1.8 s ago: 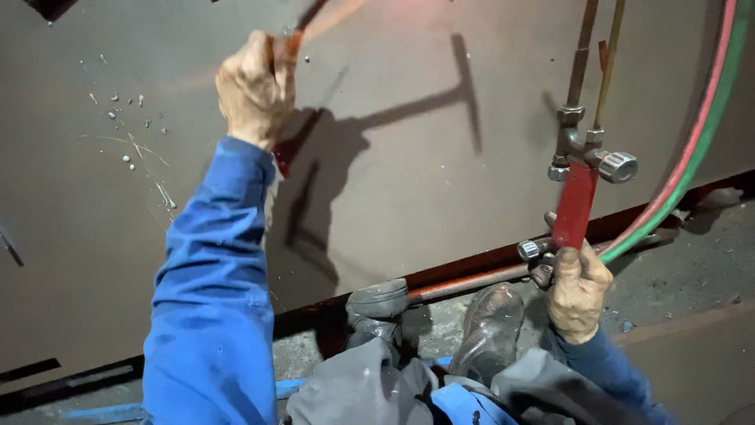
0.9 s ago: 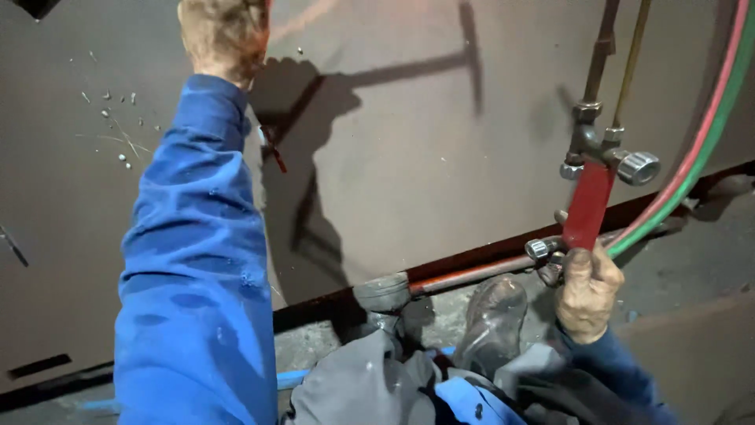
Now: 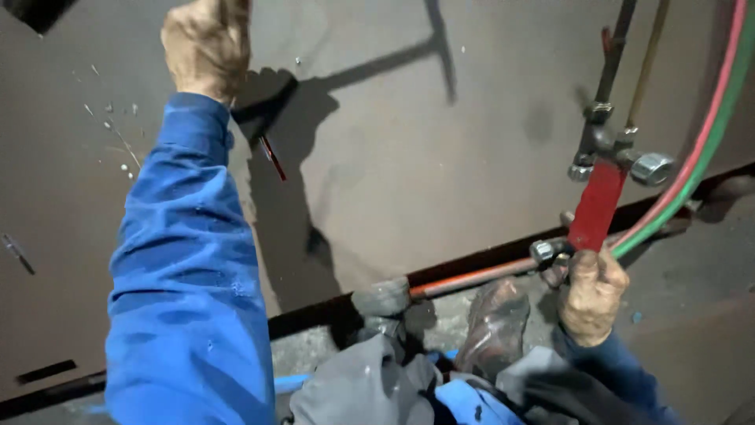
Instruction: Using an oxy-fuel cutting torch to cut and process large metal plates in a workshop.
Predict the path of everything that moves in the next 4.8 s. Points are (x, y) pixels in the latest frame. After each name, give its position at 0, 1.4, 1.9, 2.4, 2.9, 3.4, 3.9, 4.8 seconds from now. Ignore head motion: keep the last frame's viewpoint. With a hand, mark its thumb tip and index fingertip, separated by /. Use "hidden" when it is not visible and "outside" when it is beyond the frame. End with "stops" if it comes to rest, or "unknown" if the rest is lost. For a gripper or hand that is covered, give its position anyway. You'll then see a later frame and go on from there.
oxy-fuel cutting torch with red handle: (610, 156) outside outside (699, 240) outside hidden outside (639, 176)
red and green twin gas hose: (708, 148) (708, 148) (708, 148) (708, 148) outside (724, 189) (695, 265) outside
left hand: (242, 9)/(228, 22) outside outside outside outside outside outside (666, 204)/(704, 155)
right hand: (585, 251)/(571, 221) outside/(747, 349) outside/(742, 342) (686, 339)/(703, 298) outside outside outside (631, 248)/(637, 212)

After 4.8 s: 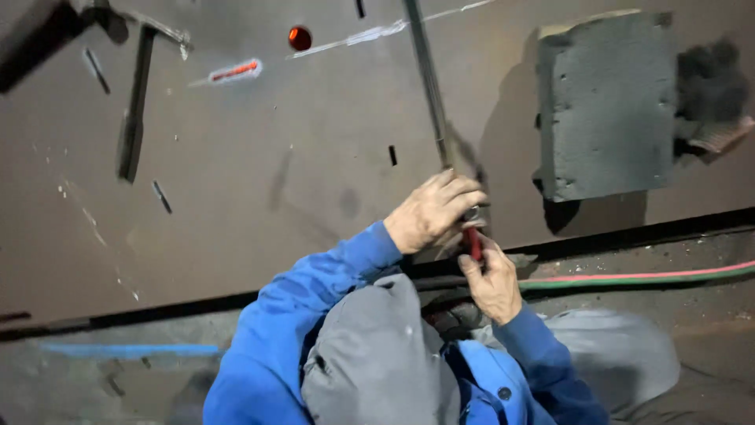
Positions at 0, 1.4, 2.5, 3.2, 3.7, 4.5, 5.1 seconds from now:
oxy-fuel cutting torch with red handle: (465, 207) (459, 195) (458, 206) (463, 193) stops
left hand: (470, 226)/(482, 197) (469, 205)/(471, 177) (467, 209)/(470, 181) (472, 203)/(475, 175) stops
right hand: (464, 255)/(473, 231) (465, 251)/(464, 248) (465, 262)/(467, 249) (469, 250)/(469, 237) (471, 249)/(473, 235) stops

